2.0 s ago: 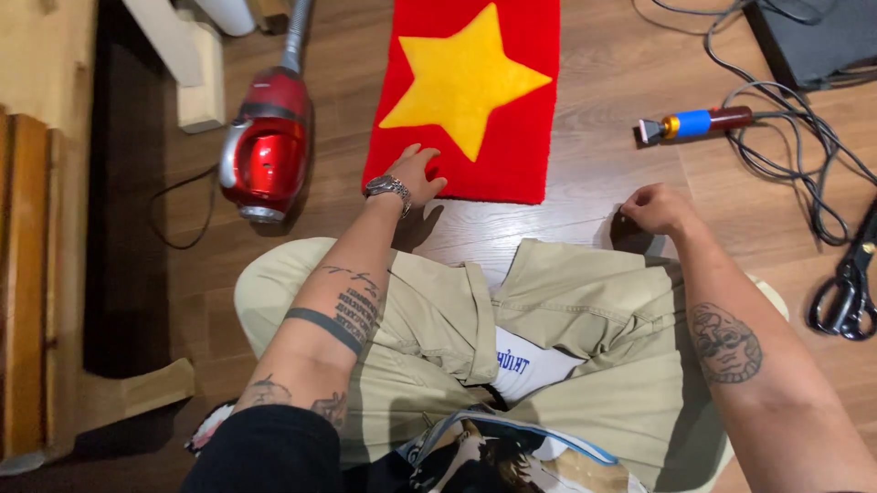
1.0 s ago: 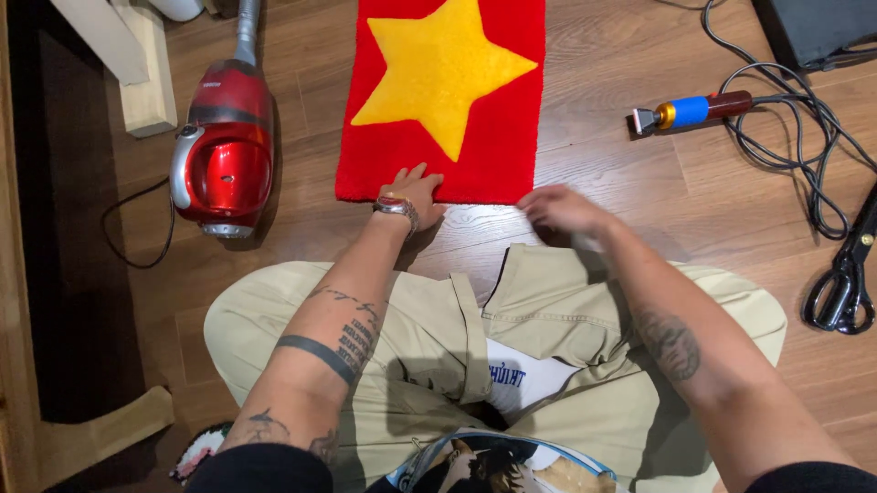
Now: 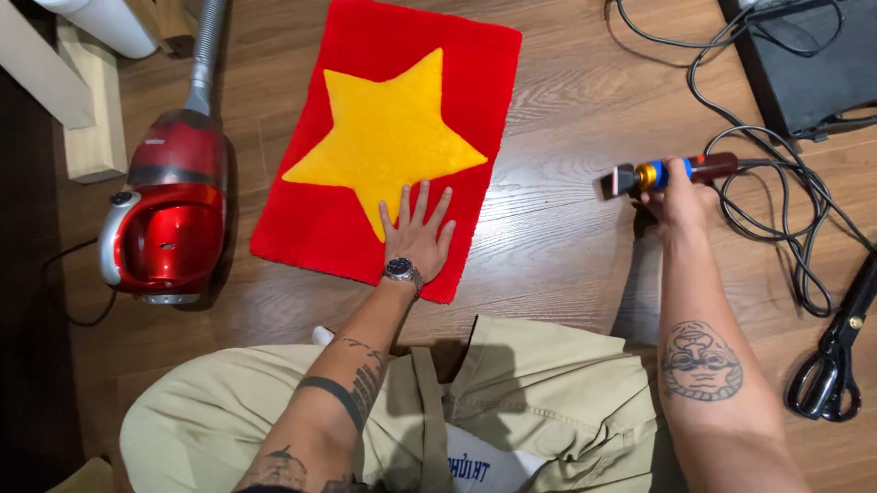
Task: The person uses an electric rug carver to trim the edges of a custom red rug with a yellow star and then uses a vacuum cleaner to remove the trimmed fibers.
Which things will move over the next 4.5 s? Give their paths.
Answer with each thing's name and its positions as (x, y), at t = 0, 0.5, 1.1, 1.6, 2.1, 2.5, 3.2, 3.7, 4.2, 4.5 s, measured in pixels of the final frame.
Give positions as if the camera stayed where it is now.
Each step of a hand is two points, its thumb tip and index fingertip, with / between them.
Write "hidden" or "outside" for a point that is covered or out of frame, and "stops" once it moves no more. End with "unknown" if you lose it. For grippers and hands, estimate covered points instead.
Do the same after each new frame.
corded electric rug carver with blue band: (669, 173) (591, 155) (564, 147) (561, 139) (558, 130) (555, 128) stops
left hand: (452, 226)/(449, 189) (466, 220)/(478, 189) stops
right hand: (670, 156)/(669, 165) (622, 128)/(583, 151) (560, 130)/(559, 142) (555, 134)/(560, 145) (552, 122)/(556, 131) (547, 122)/(551, 126) (548, 121)/(553, 123) (543, 124)/(550, 125) stops

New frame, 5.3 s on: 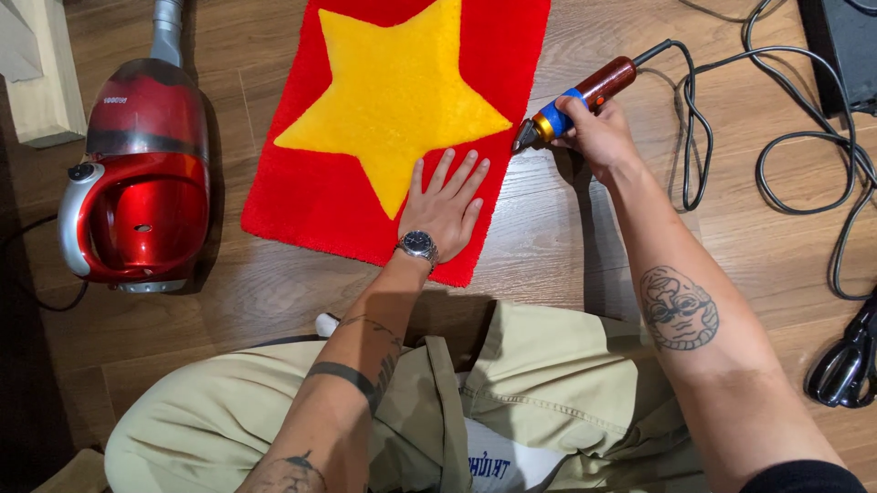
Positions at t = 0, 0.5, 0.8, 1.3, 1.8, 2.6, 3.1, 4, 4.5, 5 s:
corded electric rug carver with blue band: (574, 105) (576, 112) (583, 104) (573, 112) (578, 113) (578, 118) (571, 124) (572, 124) (572, 127) (567, 134)
right hand: (562, 98)/(567, 103) (568, 105)/(571, 107) (576, 95)/(579, 99) (563, 106)/(566, 110) (570, 103)/(572, 111) (569, 107)/(574, 113) (562, 115)/(565, 122) (561, 116)/(566, 120) (563, 119)/(567, 124) (556, 128)/(564, 131)

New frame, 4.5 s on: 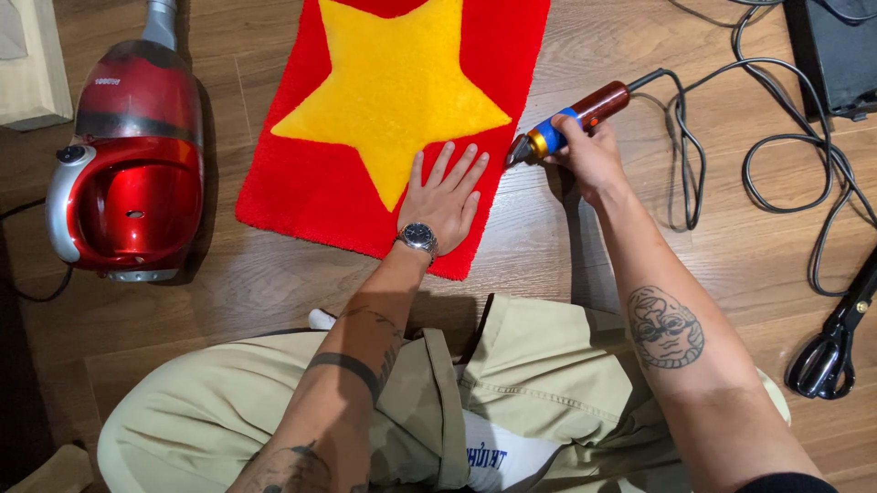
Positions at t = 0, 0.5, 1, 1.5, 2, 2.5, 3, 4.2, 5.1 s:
corded electric rug carver with blue band: (566, 125) (561, 132) (553, 147) (558, 143) (551, 157) (560, 151) (555, 157) (557, 170) (543, 188)
right hand: (558, 117)/(561, 122) (551, 125)/(558, 129) (545, 142)/(548, 144) (549, 137)/(552, 141) (540, 153)/(542, 156) (554, 143)/(555, 150) (545, 150)/(550, 151) (551, 164)/(555, 171) (535, 184)/(541, 183)

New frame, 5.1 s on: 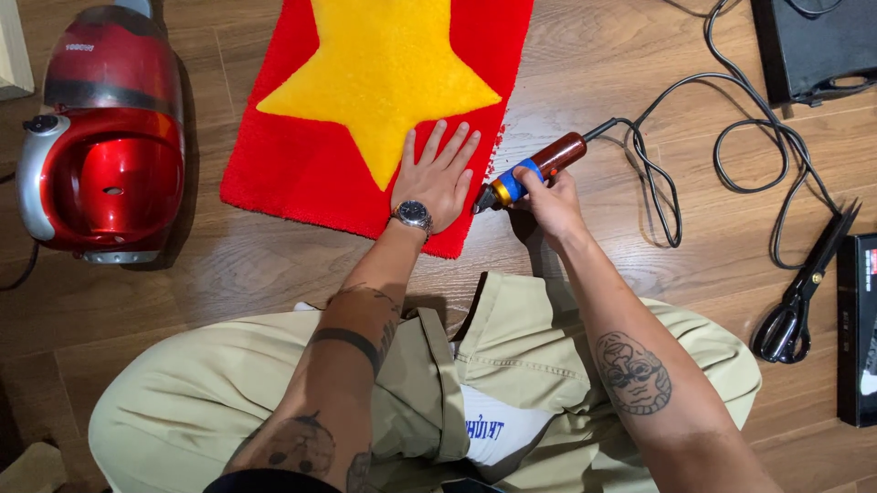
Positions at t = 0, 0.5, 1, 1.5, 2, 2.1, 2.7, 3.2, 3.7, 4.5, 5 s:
corded electric rug carver with blue band: (529, 173) (540, 163) (530, 174) (528, 180) (526, 187) (525, 189) (532, 186) (526, 192) (530, 195) (518, 206) (510, 217)
left hand: (467, 174)/(474, 132) (469, 173)/(476, 131) (469, 172)/(476, 130) (469, 172)/(476, 130) (469, 171)/(476, 129) (469, 171)/(476, 130) (464, 204)/(465, 157) stops
right hand: (521, 168)/(527, 168) (535, 158)/(537, 161) (520, 172)/(527, 169) (520, 178)/(527, 175) (516, 185)/(523, 180) (514, 187)/(522, 182) (523, 182)/(529, 180) (515, 188)/(521, 187) (521, 191)/(529, 190) (506, 203)/(513, 198) (499, 214)/(506, 210)

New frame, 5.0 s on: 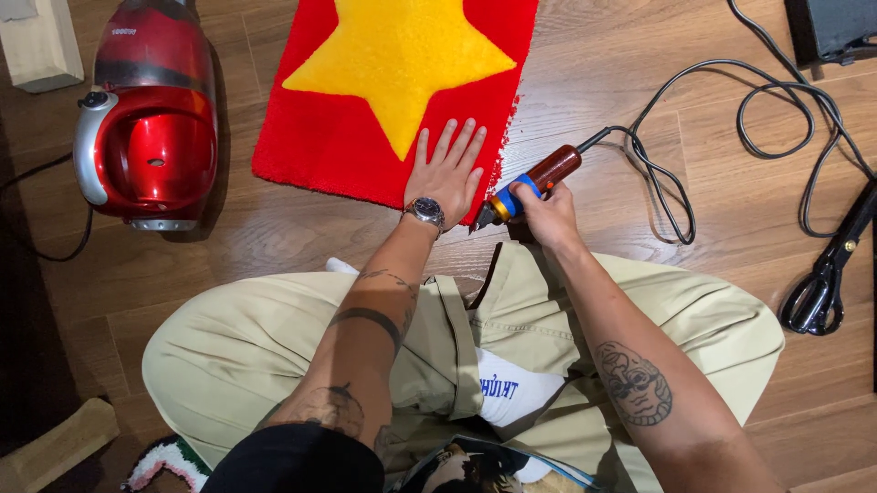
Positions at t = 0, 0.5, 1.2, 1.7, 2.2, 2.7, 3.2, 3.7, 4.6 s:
red rug with yellow star: (400, 52) (402, 51) (409, 42) (391, 34) (394, 27) stops
corded electric rug carver with blue band: (526, 188) (561, 167) (605, 135) (619, 22) outside outside outside outside outside
left hand: (478, 171)/(482, 128) (480, 172)/(484, 129) (488, 163)/(489, 127) (518, 12)/outside (514, 14)/outside stops
right hand: (515, 184)/(523, 181) (557, 156)/(559, 157) (613, 114)/(602, 127) outside/(618, 15) outside outside outside outside outside

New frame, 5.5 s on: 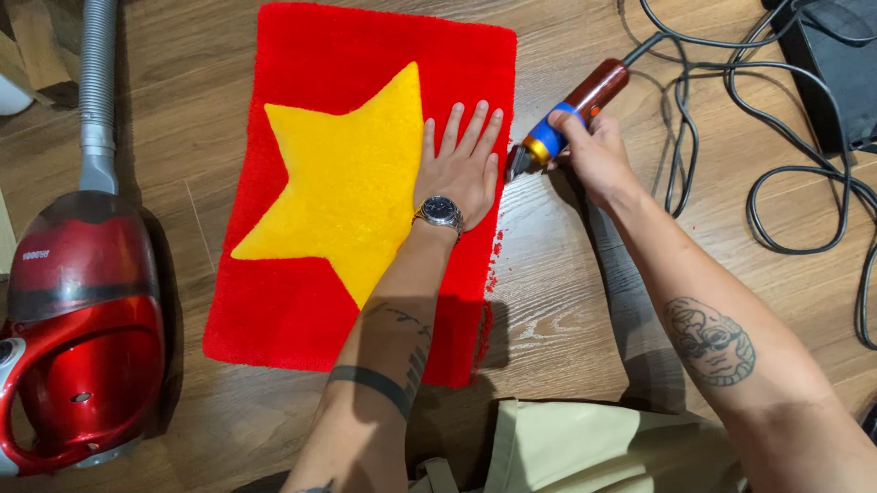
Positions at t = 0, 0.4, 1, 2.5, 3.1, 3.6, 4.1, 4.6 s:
corded electric rug carver with blue band: (566, 119) (573, 95) (563, 114) (561, 129) (568, 128) (560, 140) (556, 147) (599, 111)
left hand: (495, 158)/(497, 110) (495, 159)/(497, 111) (495, 160)/(497, 111) (495, 158)/(498, 110) (495, 158)/(497, 111) (494, 158)/(496, 111) (494, 156)/(496, 108) (500, 128)/(496, 103)
right hand: (555, 113)/(553, 125) (563, 86)/(561, 97) (550, 106)/(550, 118) (547, 124)/(546, 134) (559, 122)/(558, 134) (547, 134)/(547, 143) (540, 144)/(538, 152) (600, 93)/(593, 102)

